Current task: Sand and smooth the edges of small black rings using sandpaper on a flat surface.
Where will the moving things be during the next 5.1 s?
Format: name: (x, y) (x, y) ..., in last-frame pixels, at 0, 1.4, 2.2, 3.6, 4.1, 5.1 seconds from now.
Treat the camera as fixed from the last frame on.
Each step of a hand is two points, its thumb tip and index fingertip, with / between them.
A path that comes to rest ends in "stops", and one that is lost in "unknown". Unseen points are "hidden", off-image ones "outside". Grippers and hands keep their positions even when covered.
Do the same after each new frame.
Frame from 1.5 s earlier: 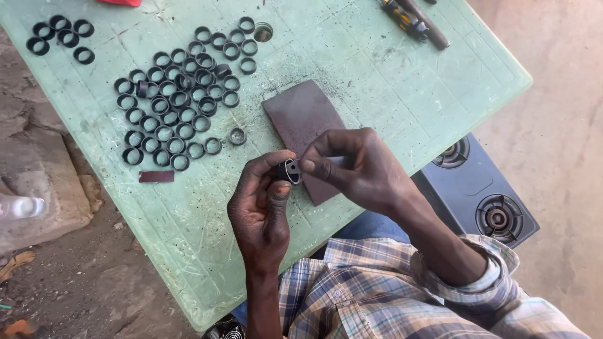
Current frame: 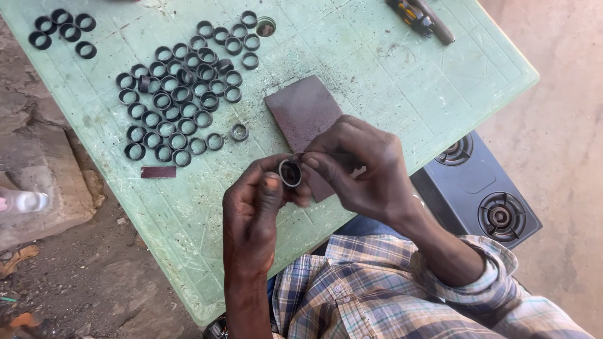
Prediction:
small razor blade: (300, 160) (300, 160) (312, 131) (314, 168) (296, 169) hidden
left hand: (277, 175)/(297, 162) (274, 172)/(301, 167) (299, 191)/(290, 164) (297, 192)/(275, 163) (291, 181)/(286, 161) (271, 181)/(278, 158)
right hand: (311, 162)/(314, 157) (309, 166)/(314, 158) (322, 156)/(325, 155) (331, 169)/(330, 166) (305, 169)/(305, 168) (336, 163)/(331, 156)

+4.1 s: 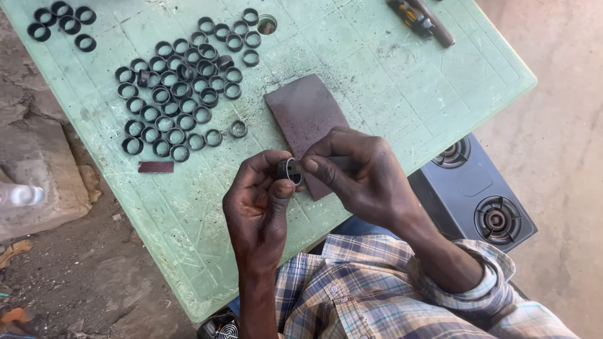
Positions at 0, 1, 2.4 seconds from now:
left hand: (292, 178)/(287, 159) (272, 177)/(280, 156) (264, 173)/(298, 175)
right hand: (306, 167)/(306, 166) (337, 161)/(332, 154) (311, 176)/(312, 168)

